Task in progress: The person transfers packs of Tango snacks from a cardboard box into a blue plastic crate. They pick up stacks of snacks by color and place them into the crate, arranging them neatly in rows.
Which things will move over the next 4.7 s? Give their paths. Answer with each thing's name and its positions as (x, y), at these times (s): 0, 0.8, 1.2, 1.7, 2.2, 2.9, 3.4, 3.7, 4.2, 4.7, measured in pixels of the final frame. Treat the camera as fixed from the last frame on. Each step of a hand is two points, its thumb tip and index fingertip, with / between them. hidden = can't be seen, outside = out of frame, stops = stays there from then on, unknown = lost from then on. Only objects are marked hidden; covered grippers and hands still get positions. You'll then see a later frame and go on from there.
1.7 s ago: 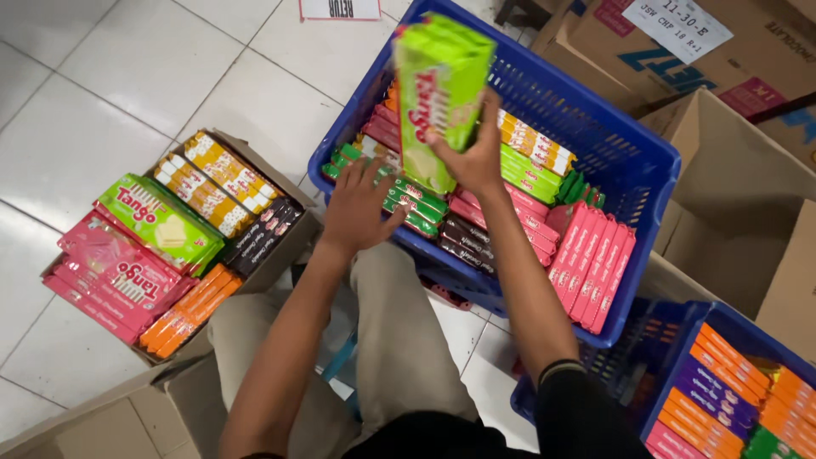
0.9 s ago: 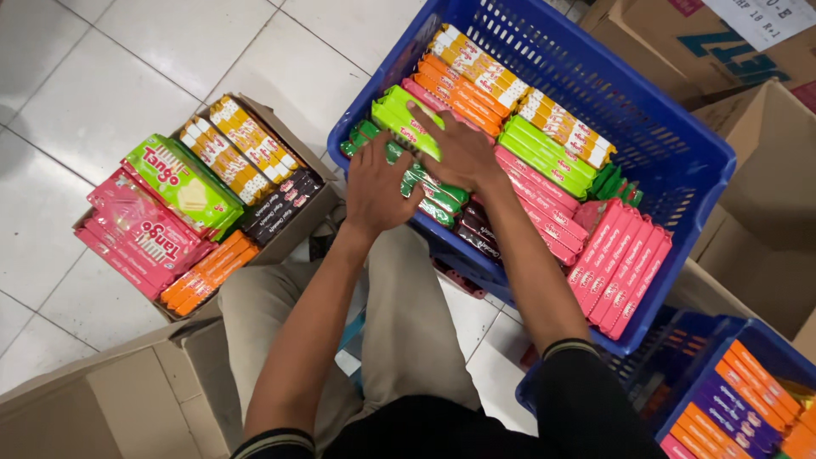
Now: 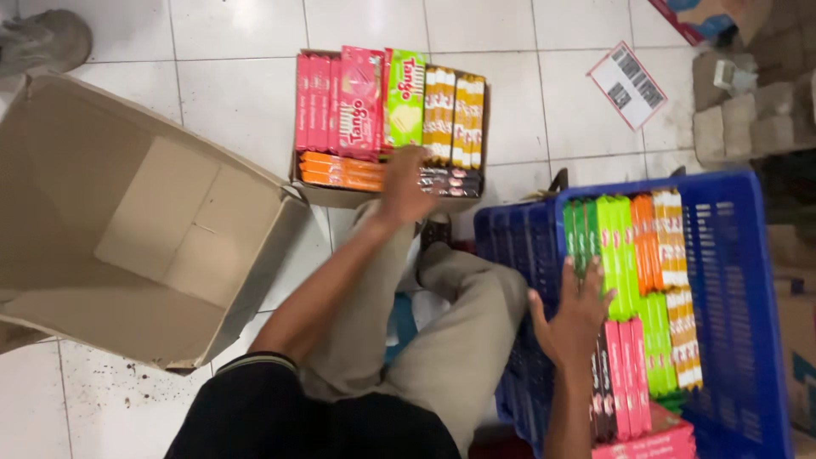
pink Tango wafer pack stack: (361, 101) (356, 107) (344, 115) (524, 250) (757, 378) (655, 355) stops
left hand: (448, 185)/(436, 158) (364, 125)/(340, 125) (348, 132)/(339, 136) (536, 287)/(521, 206) (628, 341)/(653, 334) (617, 360)/(639, 339) (525, 262)/(536, 257) (409, 146)/(386, 133) (418, 124)/(381, 118) (421, 112)/(394, 119)
right hand: (539, 297)/(579, 264) (530, 291)/(576, 254) (540, 289)/(582, 261) (552, 278)/(528, 241) (734, 389)/outside (647, 358)/(681, 338) (637, 357)/(666, 343) (562, 329)/(595, 306) (561, 322)/(593, 300) (571, 321)/(596, 304)

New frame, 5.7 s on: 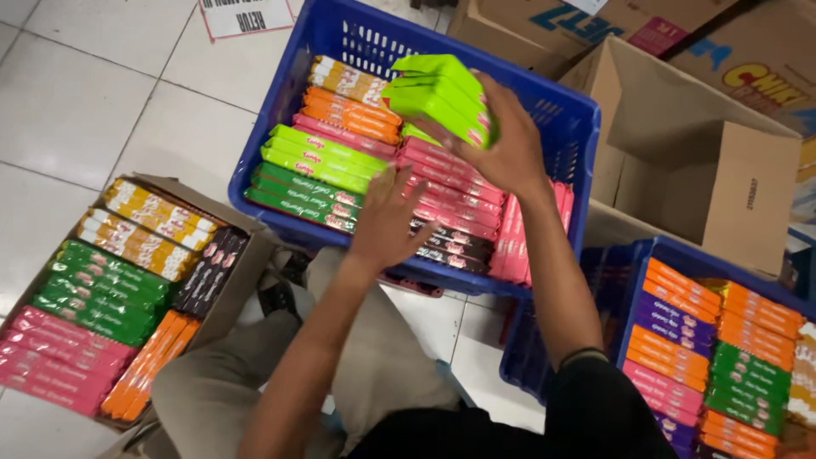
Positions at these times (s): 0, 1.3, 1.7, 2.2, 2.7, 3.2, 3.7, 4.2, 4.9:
lime green Tango wafer pack stack: (440, 102) (472, 139) stops
orange Tango wafer pack stack: (149, 365) (143, 378) (183, 353) (157, 355) (252, 274) (332, 74) (329, 102) (324, 118) (323, 120)
left hand: (435, 231)/(424, 186) (153, 354)/(128, 340) (182, 369)/(148, 349) (134, 397)/(106, 375) (216, 344)/(157, 304) (317, 199)/(307, 170) (350, 196)/(333, 169) stops
right hand: (446, 154)/(475, 82) (370, 257)/(358, 216) (362, 259)/(350, 218) (357, 262)/(350, 217) (284, 333)/(272, 292) (337, 140)/(368, 76) (339, 146)/(346, 95) (330, 151)/(318, 110) (338, 152)/(322, 112)

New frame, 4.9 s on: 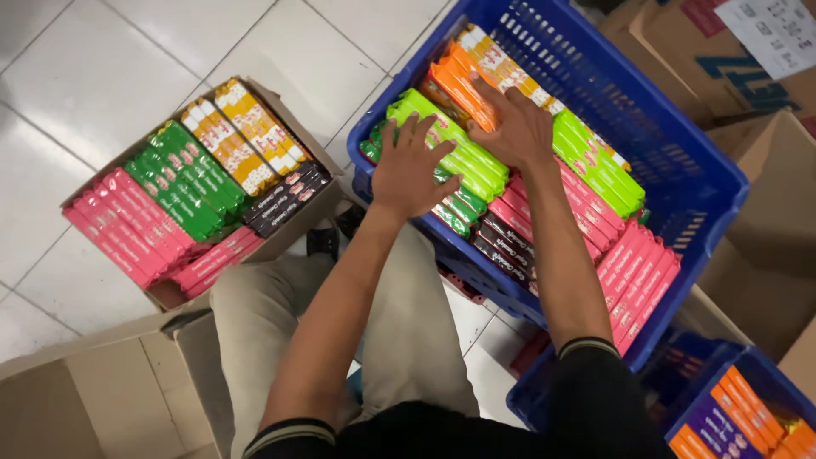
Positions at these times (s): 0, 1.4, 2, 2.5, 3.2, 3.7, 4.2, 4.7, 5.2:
orange Tango wafer pack stack: (467, 87) (357, 127) stops
dark brown Tango wafer pack stack: (287, 198) (280, 196) (313, 169) (310, 212) (701, 206) (670, 212) (606, 174) (562, 149) (592, 215)
left hand: (462, 179)/(455, 146) (281, 216)/(267, 188) (314, 202)/(310, 158) (273, 251)/(252, 203) (472, 244)/(461, 195) (467, 235)/(459, 195) (421, 238)/(407, 201) (390, 238)/(370, 199) (400, 216)/(408, 203)
right hand: (471, 126)/(473, 78) (437, 134)/(438, 95) (533, 220)/(555, 196) (333, 217)/(355, 203) (666, 218)/(728, 228) (639, 221)/(712, 232) (581, 186)/(638, 194) (543, 161)/(617, 154) (423, 218)/(441, 198)

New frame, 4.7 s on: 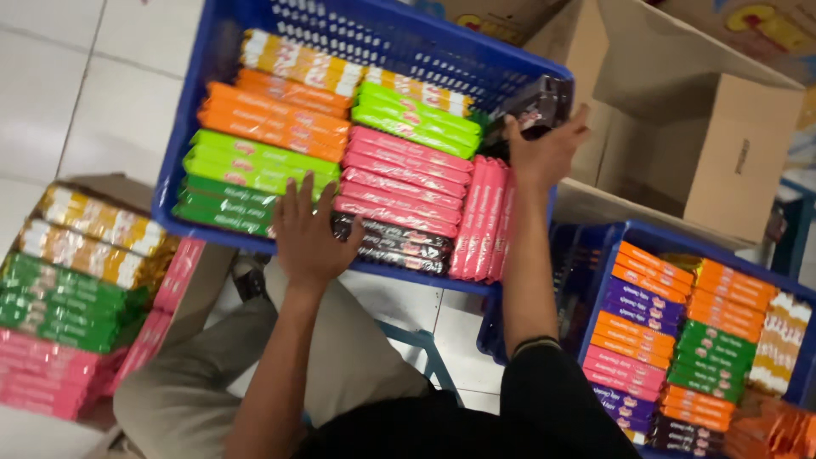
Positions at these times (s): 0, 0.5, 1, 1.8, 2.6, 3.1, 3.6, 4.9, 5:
dark brown Tango wafer pack stack: (529, 112) (609, 155) stops
pink Tango wafer pack stack: (38, 389) (38, 389) (38, 389) outside outside outside (114, 280) (367, 50) (370, 51)
left hand: (364, 227)/(337, 190) (369, 203)/(375, 189) (141, 261)/(84, 259) (116, 289)/(68, 287) (106, 202)/(45, 212) (18, 348)/outside (168, 336)/(151, 315) (372, 128)/(366, 92) (372, 127)/(366, 90)
right hand: (512, 127)/(585, 110) (392, 202)/(407, 179) (334, 223)/(334, 180) (331, 217)/(335, 176) (354, 250)/(372, 217) (285, 239)/(289, 207) (242, 250)/(216, 236) (362, 64)/(375, 25) (380, 43)/(388, 19)

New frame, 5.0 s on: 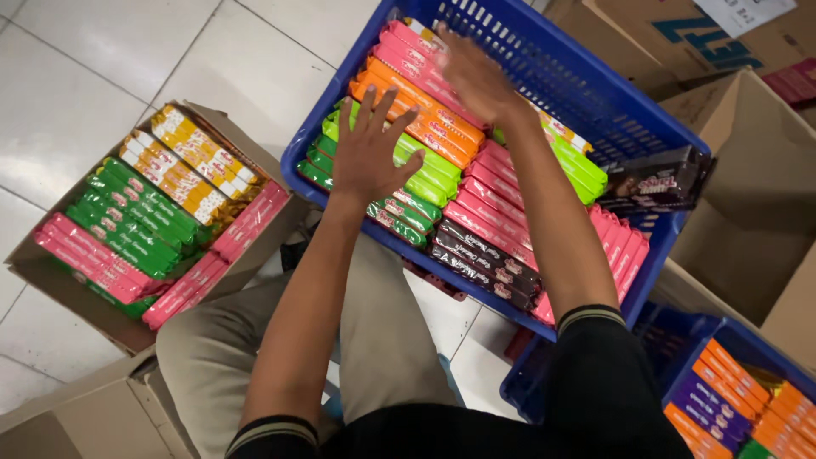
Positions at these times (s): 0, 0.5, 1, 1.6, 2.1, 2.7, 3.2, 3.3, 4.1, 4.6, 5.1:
pink Tango wafer pack stack: (425, 71) (441, 75) stops
pink Tango wafer pack stack: (94, 258) (94, 258) (97, 258) (123, 243) (113, 281) (374, 224) (616, 68) (601, 80) (547, 117) (610, 102) (639, 144)
left hand: (425, 156)/(419, 115) (411, 144)/(406, 123) (138, 292)/(97, 299) (121, 272)/(97, 290) (82, 328)/(88, 331) (306, 370)/(256, 302) (516, 216)/(521, 166) (523, 207)/(529, 154) stops
right hand: (442, 65)/(443, 36) (468, 107)/(477, 76) (340, 249)/(325, 205) (332, 247)/(324, 196) (329, 251)/(317, 207) (402, 248)/(374, 223) (621, 112)/(676, 59) (612, 121)/(662, 65) (553, 122)/(573, 90) (629, 122)/(659, 113) (649, 169)/(675, 152)

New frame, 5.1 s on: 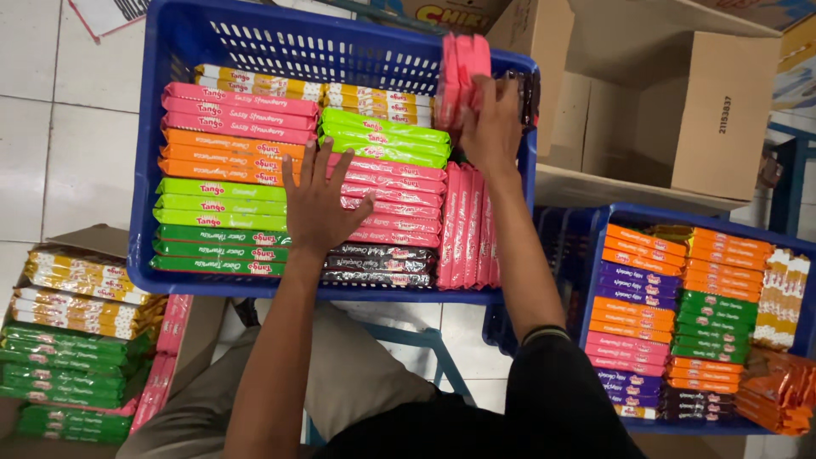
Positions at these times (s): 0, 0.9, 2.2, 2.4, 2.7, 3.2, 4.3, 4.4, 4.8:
pink Tango wafer pack stack: (464, 84) (473, 88) (503, 49) stops
dark green Tango wafer pack stack: (64, 381) (64, 381) (64, 381) (64, 381) (66, 387) (96, 361) (274, 263) (308, 248) (362, 38)
left hand: (374, 198)/(354, 156) (377, 199)/(357, 157) (342, 217)/(309, 185) (231, 291)/(212, 276) (88, 406)/(54, 427) (83, 394)/(64, 418) (144, 444)/(89, 422) (177, 373)/(144, 354) (383, 212)/(370, 163)
right hand: (468, 113)/(479, 88) (469, 114)/(487, 43) (383, 245)/(387, 206) (320, 301)/(306, 275) (238, 337)/(215, 327) (220, 331)/(196, 313) (292, 284)/(273, 280) (331, 272)/(317, 259) (382, 114)/(387, 36)

